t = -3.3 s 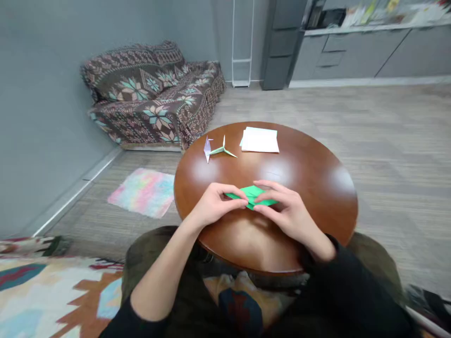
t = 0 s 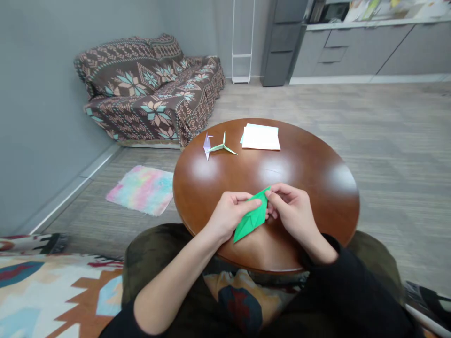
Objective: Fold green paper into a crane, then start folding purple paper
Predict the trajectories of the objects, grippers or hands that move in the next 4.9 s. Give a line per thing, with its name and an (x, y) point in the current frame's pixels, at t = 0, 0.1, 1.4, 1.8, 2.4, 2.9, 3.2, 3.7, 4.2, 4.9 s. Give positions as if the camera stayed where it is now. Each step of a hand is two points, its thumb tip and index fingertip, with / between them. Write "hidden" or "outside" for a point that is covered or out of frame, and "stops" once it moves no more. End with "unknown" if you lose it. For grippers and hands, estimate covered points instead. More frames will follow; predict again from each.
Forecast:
green folded origami paper: (254, 215) (254, 215) (256, 218) (259, 216) (261, 211) (262, 214) (261, 214) (261, 212) (261, 207) (264, 200)
left hand: (267, 201)/(266, 208) (267, 200)/(267, 208) (266, 200)/(267, 206) (267, 199)/(267, 206) (268, 201)/(271, 196) (271, 203)/(272, 198) (272, 203)/(271, 199) (271, 203)/(269, 199) (269, 201)/(258, 191) (266, 197)/(255, 190)
right hand: (264, 192)/(265, 199) (263, 192)/(265, 199) (265, 197)/(266, 200) (267, 196)/(269, 200) (267, 189)/(268, 196) (268, 188)/(271, 196) (264, 195)/(270, 200) (279, 181)/(276, 187) (268, 191)/(274, 197) (268, 188)/(277, 200)

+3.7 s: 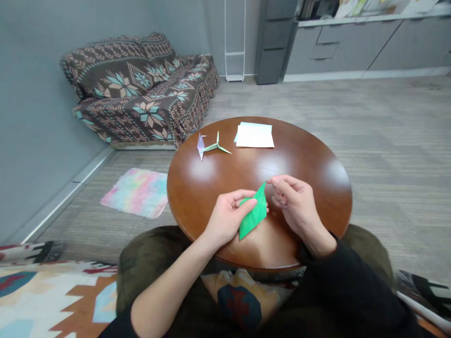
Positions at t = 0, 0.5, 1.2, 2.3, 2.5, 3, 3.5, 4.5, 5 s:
green folded origami paper: (254, 211) (254, 206) (257, 198) (256, 197) (257, 198) (257, 200) (255, 201) (256, 204) (258, 210)
left hand: (263, 201)/(263, 197) (261, 199)/(251, 190) (258, 196)/(248, 189) (253, 193)/(255, 199) (256, 195)/(257, 199) (257, 196)/(256, 199) (256, 196)/(246, 192) (262, 199)/(259, 196) (262, 202)/(258, 207)
right hand: (271, 179)/(268, 185) (260, 189)/(267, 196) (260, 186)/(269, 198) (260, 187)/(267, 195) (260, 187)/(267, 195) (260, 187)/(267, 196) (256, 189)/(259, 191) (257, 192)/(261, 191) (260, 188)/(265, 190)

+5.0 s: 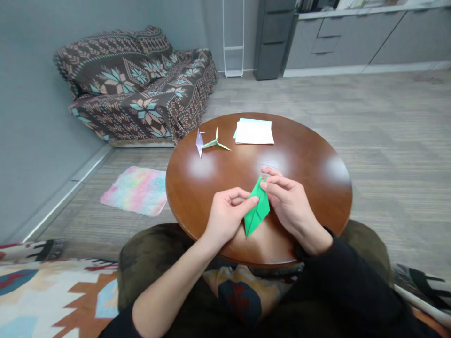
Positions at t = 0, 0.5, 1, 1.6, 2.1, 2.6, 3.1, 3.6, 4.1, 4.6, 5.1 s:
green folded origami paper: (257, 207) (254, 203) (252, 200) (248, 183) (252, 193) (246, 207) (248, 205) (247, 202) (242, 190) (233, 179) (234, 180)
left hand: (262, 199)/(258, 203) (257, 198)/(253, 201) (252, 188)/(246, 197) (248, 182)/(241, 193) (252, 188)/(249, 193) (250, 205)/(245, 204) (254, 198)/(247, 197) (251, 197)/(245, 194) (230, 173)/(233, 170) (243, 177)/(238, 183) (248, 182)/(243, 190)
right hand: (260, 185)/(264, 186) (276, 170)/(278, 172) (249, 194)/(251, 198) (248, 200)/(248, 202) (249, 193)/(257, 197) (253, 199)/(253, 193) (252, 203)/(251, 207) (253, 202)/(251, 204) (255, 195)/(256, 199) (259, 198)/(258, 201) (251, 198)/(254, 205)

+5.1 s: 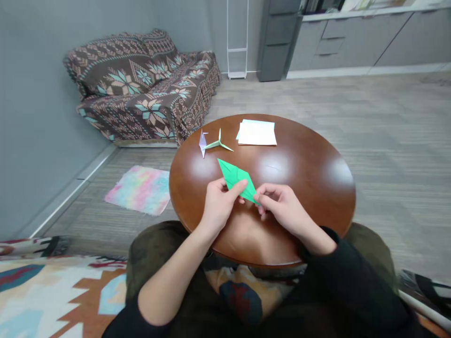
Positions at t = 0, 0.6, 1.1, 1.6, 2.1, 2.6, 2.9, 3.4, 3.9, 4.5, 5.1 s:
green folded origami paper: (237, 180) (233, 175) (250, 199) (258, 198) (243, 184) (249, 190) (251, 187) (254, 186) (254, 186) (248, 208) (253, 207)
left hand: (252, 182)/(246, 190) (244, 177)/(237, 183) (262, 209)/(259, 211) (259, 191)/(255, 197) (241, 182)/(245, 177) (246, 184)/(249, 186) (248, 188)/(250, 187) (255, 187)/(260, 186) (255, 186)/(257, 188) (256, 194)/(256, 207) (261, 193)/(263, 206)
right hand: (254, 199)/(257, 205) (257, 199)/(258, 203) (253, 197)/(256, 198) (258, 190)/(259, 194) (249, 203)/(249, 192) (248, 202)/(249, 197) (253, 196)/(254, 200) (256, 192)/(259, 197) (257, 194)/(262, 195) (255, 192)/(260, 196) (266, 182)/(264, 193)

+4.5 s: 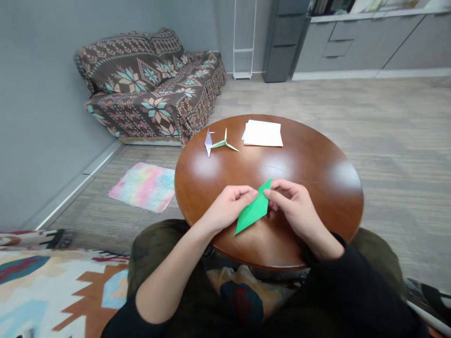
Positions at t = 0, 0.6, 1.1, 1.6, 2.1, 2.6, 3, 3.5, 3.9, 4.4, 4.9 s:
green folded origami paper: (255, 208) (260, 208) (258, 210) (259, 210) (259, 208) (260, 213) (258, 217) (258, 218) (260, 220) (259, 217) (260, 221)
left hand: (264, 194)/(262, 207) (268, 193)/(269, 207) (269, 195)/(269, 207) (270, 198)/(271, 206) (268, 196)/(267, 206) (270, 199)/(272, 206) (271, 197)/(271, 205) (273, 199)/(271, 207) (273, 200)/(273, 209) (269, 193)/(271, 204) (269, 195)/(266, 199)
right hand: (262, 192)/(266, 197) (274, 182)/(271, 194) (265, 188)/(271, 202) (262, 191)/(266, 196) (272, 183)/(270, 187) (267, 188)/(269, 190) (267, 192)/(268, 195) (260, 199)/(264, 196) (264, 190)/(272, 202) (266, 191)/(267, 196) (265, 193)/(267, 196)

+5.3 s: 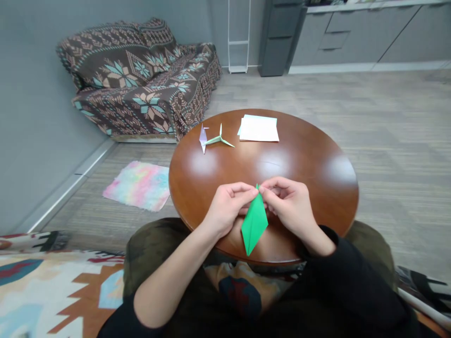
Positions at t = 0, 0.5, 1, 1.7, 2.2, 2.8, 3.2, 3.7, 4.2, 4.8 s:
green folded origami paper: (254, 220) (253, 218) (254, 209) (256, 209) (254, 208) (257, 205) (257, 203) stops
right hand: (259, 191)/(260, 194) (258, 188)/(261, 194) (258, 188)/(264, 190) (256, 191)/(263, 193) (262, 185)/(265, 190) (262, 185)/(266, 191) (263, 184)/(268, 190) (262, 184)/(267, 190) (265, 181)/(270, 185) (266, 179)/(268, 175)

